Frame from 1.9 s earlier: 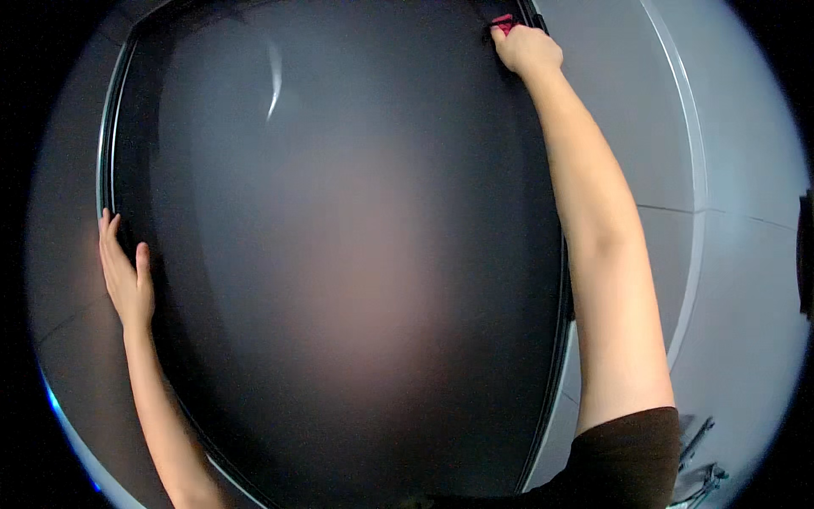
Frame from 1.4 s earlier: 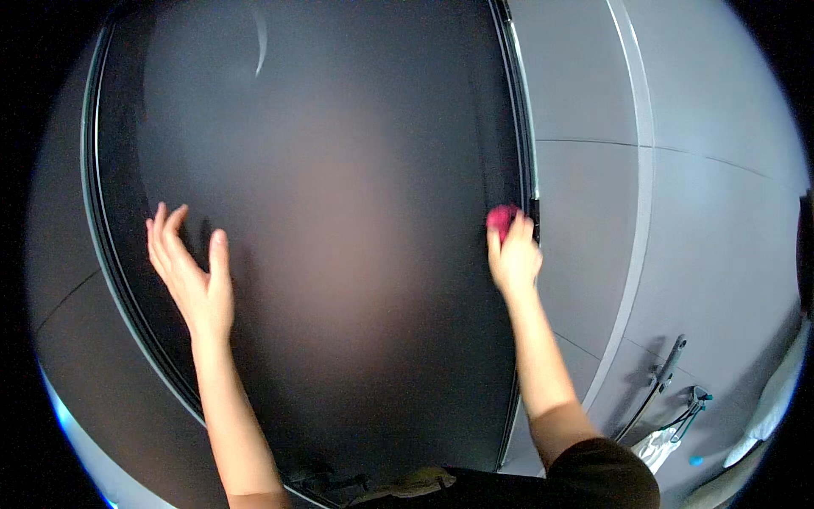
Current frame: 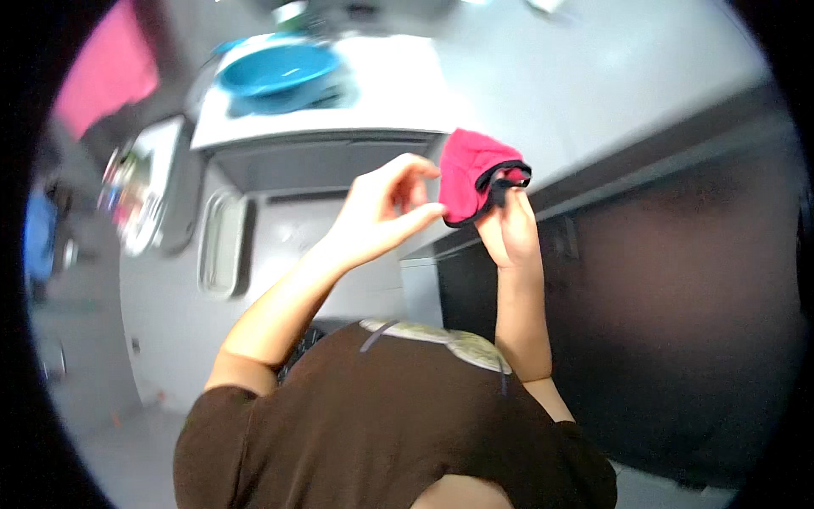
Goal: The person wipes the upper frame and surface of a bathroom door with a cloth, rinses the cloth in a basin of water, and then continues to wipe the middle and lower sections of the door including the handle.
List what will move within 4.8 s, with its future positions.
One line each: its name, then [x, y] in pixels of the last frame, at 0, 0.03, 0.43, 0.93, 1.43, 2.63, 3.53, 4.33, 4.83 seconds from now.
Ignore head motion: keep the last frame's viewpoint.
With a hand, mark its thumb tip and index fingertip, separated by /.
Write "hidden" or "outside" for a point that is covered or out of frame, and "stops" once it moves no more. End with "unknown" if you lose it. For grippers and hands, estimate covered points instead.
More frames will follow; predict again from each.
pink and black cloth: [481, 176] [442, 178] [233, 223] [203, 239] [211, 243] [227, 244] [207, 254] [209, 246] [203, 242]
left hand: [437, 205]/[435, 176] [416, 203]/[410, 167] [224, 225]/[221, 227] [192, 268]/[194, 272] [211, 268]/[220, 270] [197, 255]/[203, 254] [216, 248]/[220, 244] [214, 241]/[220, 235] [209, 236]/[214, 236]
right hand: [503, 178]/[485, 155] [460, 178]/[448, 160] [245, 214]/[243, 199] [207, 210]/[208, 205] [242, 229]/[243, 224] [246, 241]/[245, 239] [217, 251]/[212, 250] [214, 234]/[219, 236] [213, 233]/[218, 240]

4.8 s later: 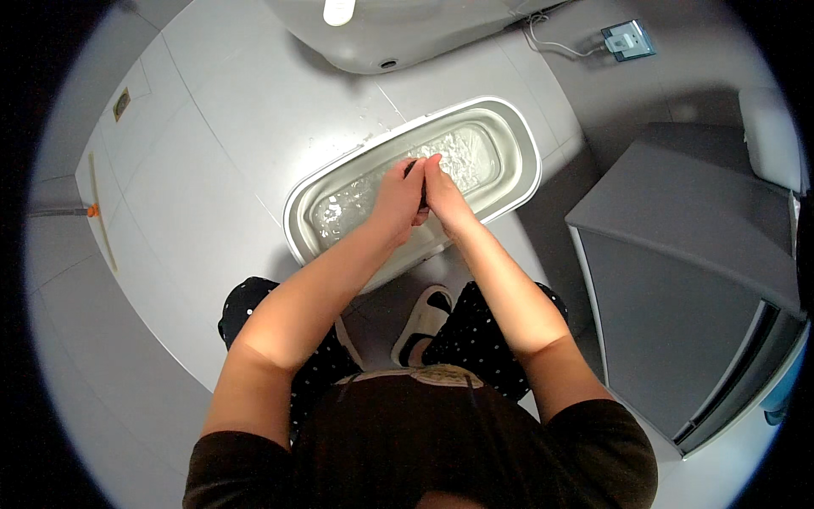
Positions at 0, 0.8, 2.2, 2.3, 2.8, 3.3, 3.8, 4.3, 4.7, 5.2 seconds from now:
pink and black cloth: [417, 178] hidden hidden hidden hidden hidden hidden hidden hidden outside
left hand: [421, 155]/[429, 169] [406, 164]/[425, 183] unknown
right hand: [428, 154]/[408, 163] [421, 170]/[408, 191] unknown

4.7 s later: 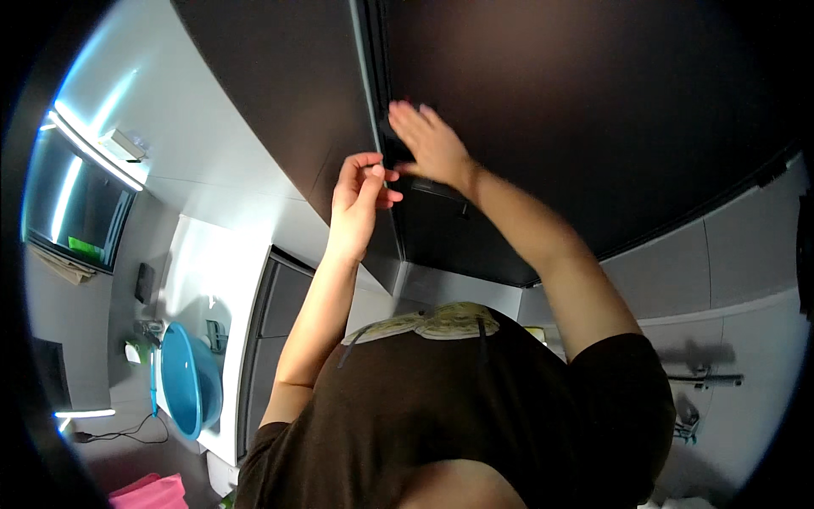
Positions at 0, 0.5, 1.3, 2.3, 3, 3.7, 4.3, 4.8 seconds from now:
pink and black cloth: [410, 127] [415, 165] [419, 5] hidden hidden hidden hidden hidden
left hand: [378, 161]/[384, 153] [395, 158]/[404, 162] [415, 57]/[418, 60] unknown
right hand: [399, 164]/[396, 113] [424, 177]/[410, 160] [437, 30]/[411, 6] unknown

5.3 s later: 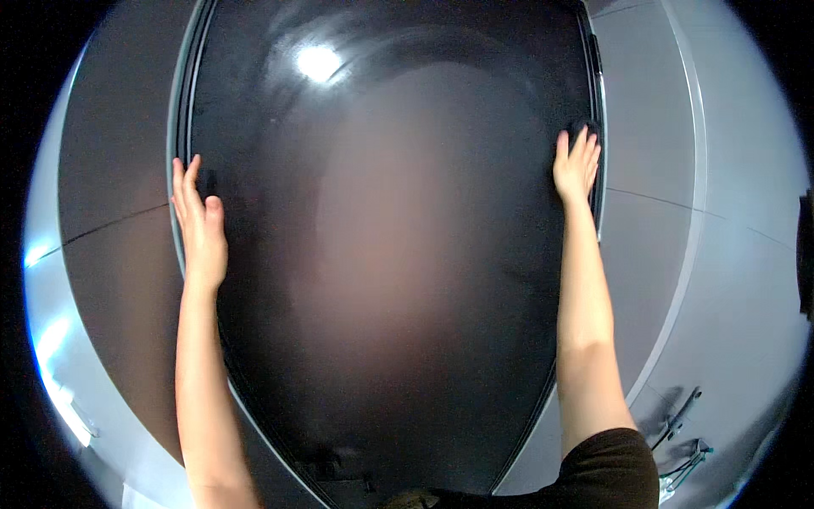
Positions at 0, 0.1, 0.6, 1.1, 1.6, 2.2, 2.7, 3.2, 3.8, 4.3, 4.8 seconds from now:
pink and black cloth: [580, 137] [576, 176] [517, 67] [313, 377] [438, 321] [572, 245] [316, 267] [322, 293] [377, 194] [400, 184] [443, 224]
left hand: [212, 195]/[191, 155] [215, 195]/[193, 155] [221, 194]/[198, 154] [235, 203]/[212, 167] [317, 337]/[278, 260] [318, 364]/[310, 309] [284, 384]/[279, 330] [272, 398]/[265, 348] [285, 391]/[282, 350] [280, 400]/[276, 355] [264, 409]/[265, 362]
right hand: [549, 130]/[578, 121] [549, 173]/[581, 162] [484, 58]/[512, 33] [341, 411]/[299, 394] [408, 111]/[441, 67] [539, 242]/[576, 232] [306, 336]/[284, 286] [321, 319]/[295, 297] [372, 218]/[359, 188] [391, 206]/[381, 177] [469, 173]/[474, 154]

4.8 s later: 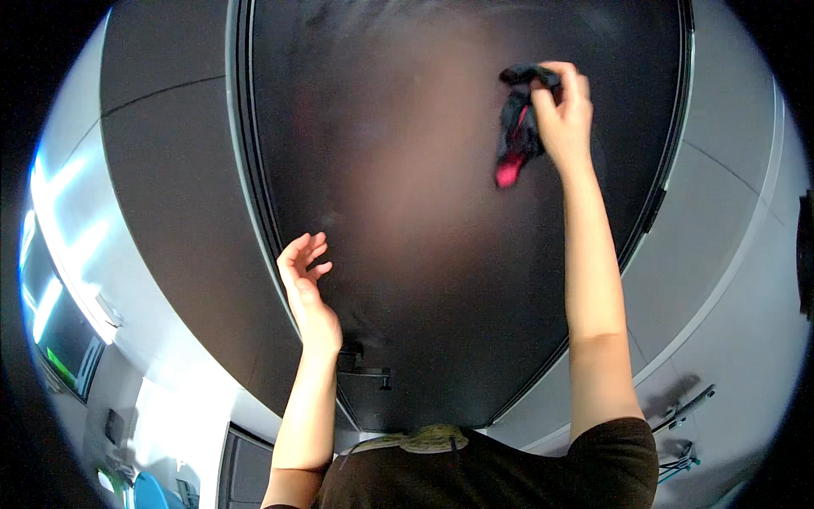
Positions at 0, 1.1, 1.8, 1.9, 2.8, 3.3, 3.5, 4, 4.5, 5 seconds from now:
pink and black cloth: [521, 122] [386, 305] [587, 278] [580, 287] [582, 158] [408, 326] [421, 263] [576, 297] [518, 244] [368, 326]
right hand: [556, 79]/[564, 62] [389, 321]/[369, 313] [584, 269]/[607, 271] [578, 278]/[600, 281] [551, 161]/[590, 145] [391, 341]/[373, 328] [434, 281]/[428, 260] [567, 292]/[587, 287] [494, 255]/[519, 235] [349, 336]/[335, 324]

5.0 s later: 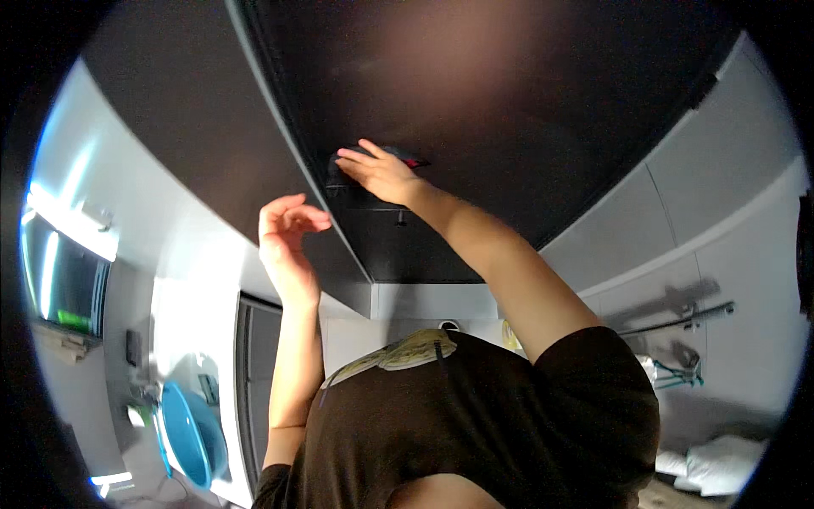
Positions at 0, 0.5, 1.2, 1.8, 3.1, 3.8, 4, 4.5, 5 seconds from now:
pink and black cloth: [382, 160] [581, 149] [555, 170] [380, 162] [640, 145] [536, 241] [532, 244] [528, 178] [403, 171]
left hand: [263, 235]/[302, 194] [338, 195]/[370, 169] [352, 192]/[375, 175] [264, 267]/[292, 251] [381, 217]/[370, 199] [376, 227]/[362, 190] [380, 212]/[367, 181] [383, 220]/[370, 188] [373, 260]/[370, 237]
right hand: [360, 173]/[343, 161] [563, 151]/[585, 138] [528, 159]/[556, 155] [372, 180]/[361, 171] [636, 142]/[649, 129] [524, 237]/[541, 236] [518, 239]/[536, 241] [494, 178]/[520, 163] [373, 196]/[377, 175]

